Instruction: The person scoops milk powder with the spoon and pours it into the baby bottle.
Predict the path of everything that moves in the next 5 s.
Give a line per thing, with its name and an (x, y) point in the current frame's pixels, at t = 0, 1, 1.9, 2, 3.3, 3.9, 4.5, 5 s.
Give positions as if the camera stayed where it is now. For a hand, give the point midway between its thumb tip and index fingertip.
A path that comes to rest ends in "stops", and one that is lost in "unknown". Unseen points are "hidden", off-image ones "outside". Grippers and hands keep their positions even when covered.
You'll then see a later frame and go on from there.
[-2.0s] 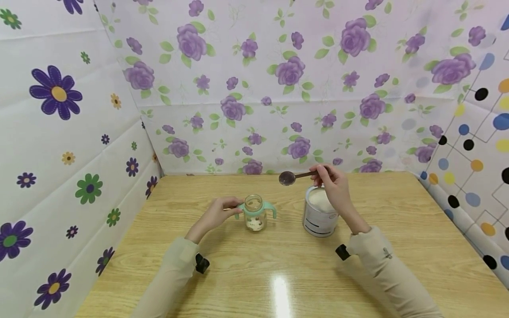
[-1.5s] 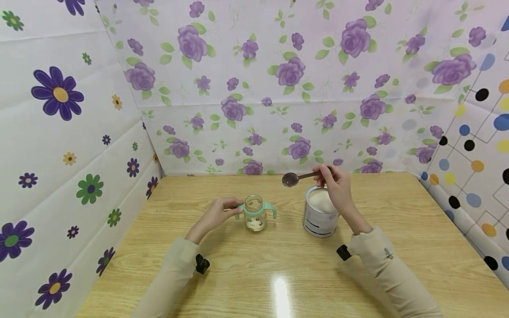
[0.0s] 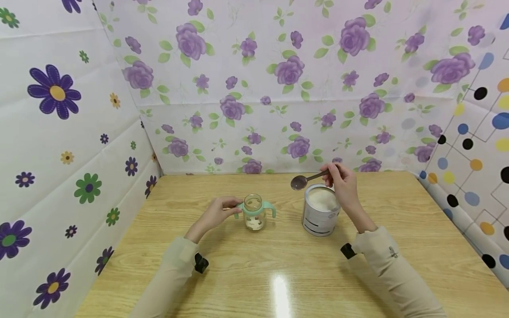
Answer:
dark metal spoon: (313, 178) (319, 179) (325, 180) (326, 181) (329, 183) (324, 187) stops
right hand: (321, 167) (328, 166) (333, 165) (333, 165) (326, 172) (321, 176) (320, 177) (324, 175)

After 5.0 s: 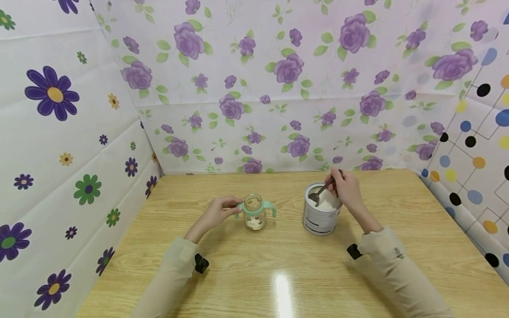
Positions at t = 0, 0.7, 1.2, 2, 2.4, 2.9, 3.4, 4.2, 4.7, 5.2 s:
dark metal spoon: (322, 189) (328, 187) (330, 186) (332, 184) (332, 183) (331, 182) (330, 181) (330, 179) stops
right hand: (324, 174) (331, 173) (335, 172) (340, 170) (340, 170) (340, 169) (340, 168) stops

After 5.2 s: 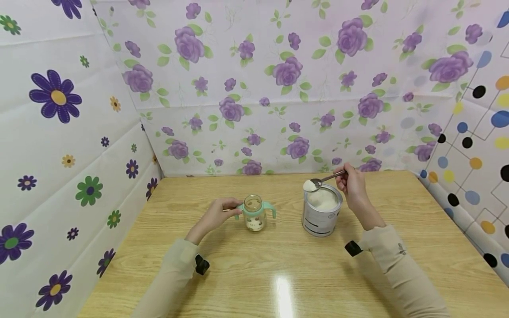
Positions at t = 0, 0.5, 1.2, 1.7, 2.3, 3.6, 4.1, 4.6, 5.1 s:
dark metal spoon: (326, 178) (325, 179) (323, 179) (320, 178) (318, 178) (314, 179) (312, 179) stops
right hand: (335, 168) (334, 167) (332, 168) (330, 166) (328, 166) (324, 168) (322, 168) (319, 169) (318, 169)

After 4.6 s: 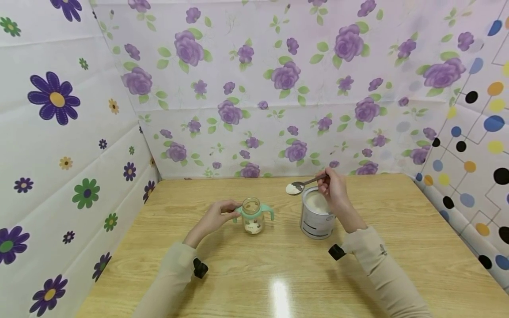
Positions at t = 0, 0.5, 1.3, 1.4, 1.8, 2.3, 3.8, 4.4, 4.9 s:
dark metal spoon: (309, 182) (307, 182) (305, 182) (305, 182) (304, 181) (302, 182) (292, 184) (289, 185) (287, 186)
right hand: (317, 172) (316, 171) (313, 172) (313, 172) (313, 172) (311, 172) (302, 174) (298, 176) (296, 176)

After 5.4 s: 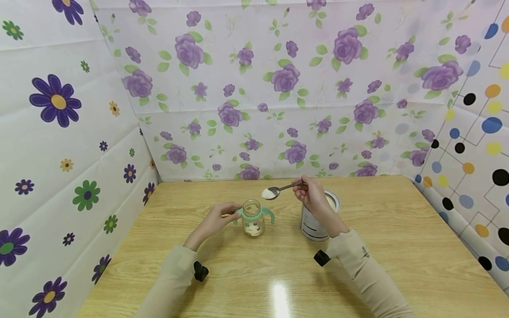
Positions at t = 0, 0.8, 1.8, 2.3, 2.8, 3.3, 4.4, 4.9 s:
dark metal spoon: (285, 187) (281, 188) (276, 190) (273, 192) (272, 193) (270, 195) (264, 196) (262, 201)
right hand: (294, 178) (291, 179) (285, 180) (281, 182) (278, 184) (276, 184) (269, 186) (262, 192)

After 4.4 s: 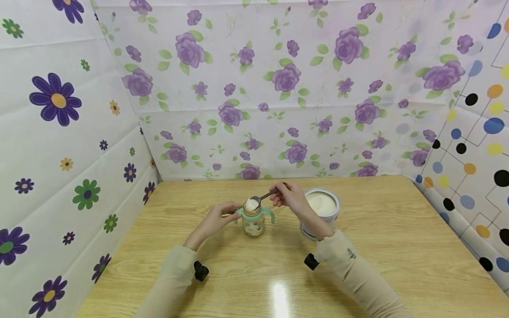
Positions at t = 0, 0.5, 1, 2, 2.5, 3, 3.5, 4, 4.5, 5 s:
dark metal spoon: (265, 196) (262, 201) (262, 202) (261, 207) (261, 206) (268, 200) (271, 197) (274, 198) (278, 198) (283, 196)
right hand: (269, 186) (262, 192) (262, 195) (260, 204) (262, 207) (270, 199) (277, 192) (281, 189) (287, 188) (292, 187)

